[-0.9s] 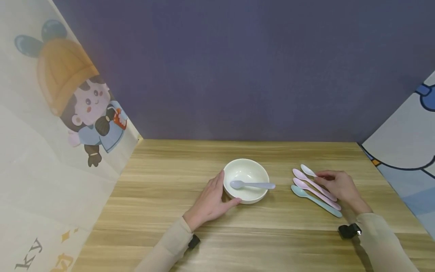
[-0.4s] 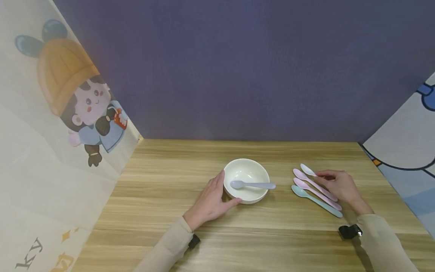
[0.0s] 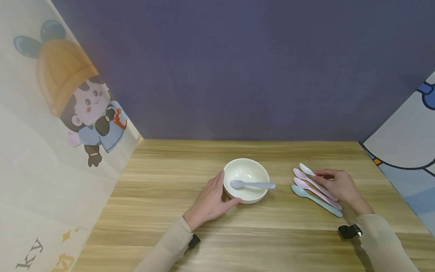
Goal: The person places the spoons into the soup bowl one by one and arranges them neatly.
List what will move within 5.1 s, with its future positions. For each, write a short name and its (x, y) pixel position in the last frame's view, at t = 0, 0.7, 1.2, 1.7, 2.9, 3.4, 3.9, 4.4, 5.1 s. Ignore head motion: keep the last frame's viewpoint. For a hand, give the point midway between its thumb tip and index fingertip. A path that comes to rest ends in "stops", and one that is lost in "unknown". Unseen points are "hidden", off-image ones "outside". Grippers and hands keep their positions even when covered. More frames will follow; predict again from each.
white plastic spoon: (317, 176) (315, 176) (314, 176) (309, 176) (304, 176) (301, 176) (299, 176) (294, 176) (287, 176)
right hand: (317, 176) (316, 175) (314, 175) (309, 176) (302, 177) (300, 177) (297, 176) (293, 176) (286, 177)

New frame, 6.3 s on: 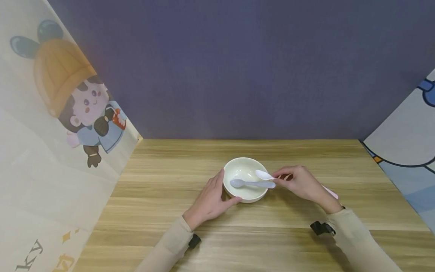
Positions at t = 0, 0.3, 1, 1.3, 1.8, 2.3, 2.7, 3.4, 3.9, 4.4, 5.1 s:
white plastic spoon: (278, 179) (276, 179) (271, 179) (269, 178) (265, 178) (262, 178) (259, 179) (254, 179) stops
right hand: (276, 181) (274, 181) (270, 180) (266, 180) (263, 179) (259, 179) (257, 179) (251, 181) stops

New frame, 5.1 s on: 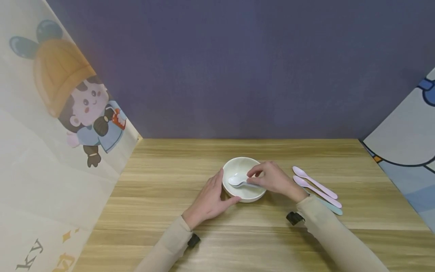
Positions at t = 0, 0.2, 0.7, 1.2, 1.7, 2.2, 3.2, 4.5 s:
right hand: (250, 180) (251, 180) (257, 176) (264, 173) (268, 172) (277, 171) (291, 175) (309, 179)

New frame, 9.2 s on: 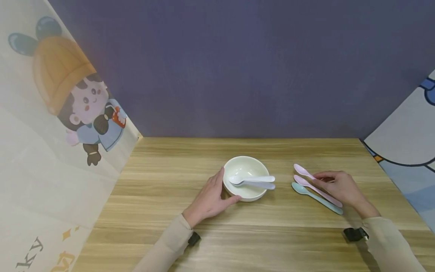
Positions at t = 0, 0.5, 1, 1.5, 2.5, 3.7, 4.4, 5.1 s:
pink plastic spoon: (315, 179) (314, 179) (311, 179) (308, 178) (304, 179) (297, 176) (293, 175) (289, 174)
right hand: (316, 181) (315, 180) (312, 180) (310, 180) (305, 180) (297, 178) (292, 177) (289, 175)

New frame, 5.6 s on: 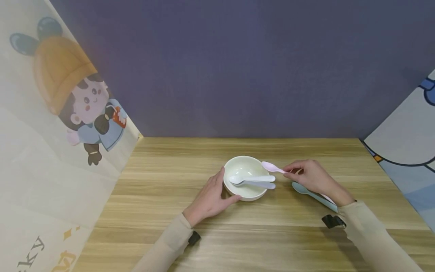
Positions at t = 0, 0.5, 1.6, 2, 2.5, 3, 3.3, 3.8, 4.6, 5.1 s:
pink plastic spoon: (287, 173) (285, 173) (277, 172) (276, 172) (272, 173) (268, 173) (266, 173) (263, 173) (259, 175) (257, 176)
right hand: (287, 174) (283, 174) (275, 174) (274, 174) (271, 175) (267, 175) (265, 175) (261, 175) (256, 177) (254, 179)

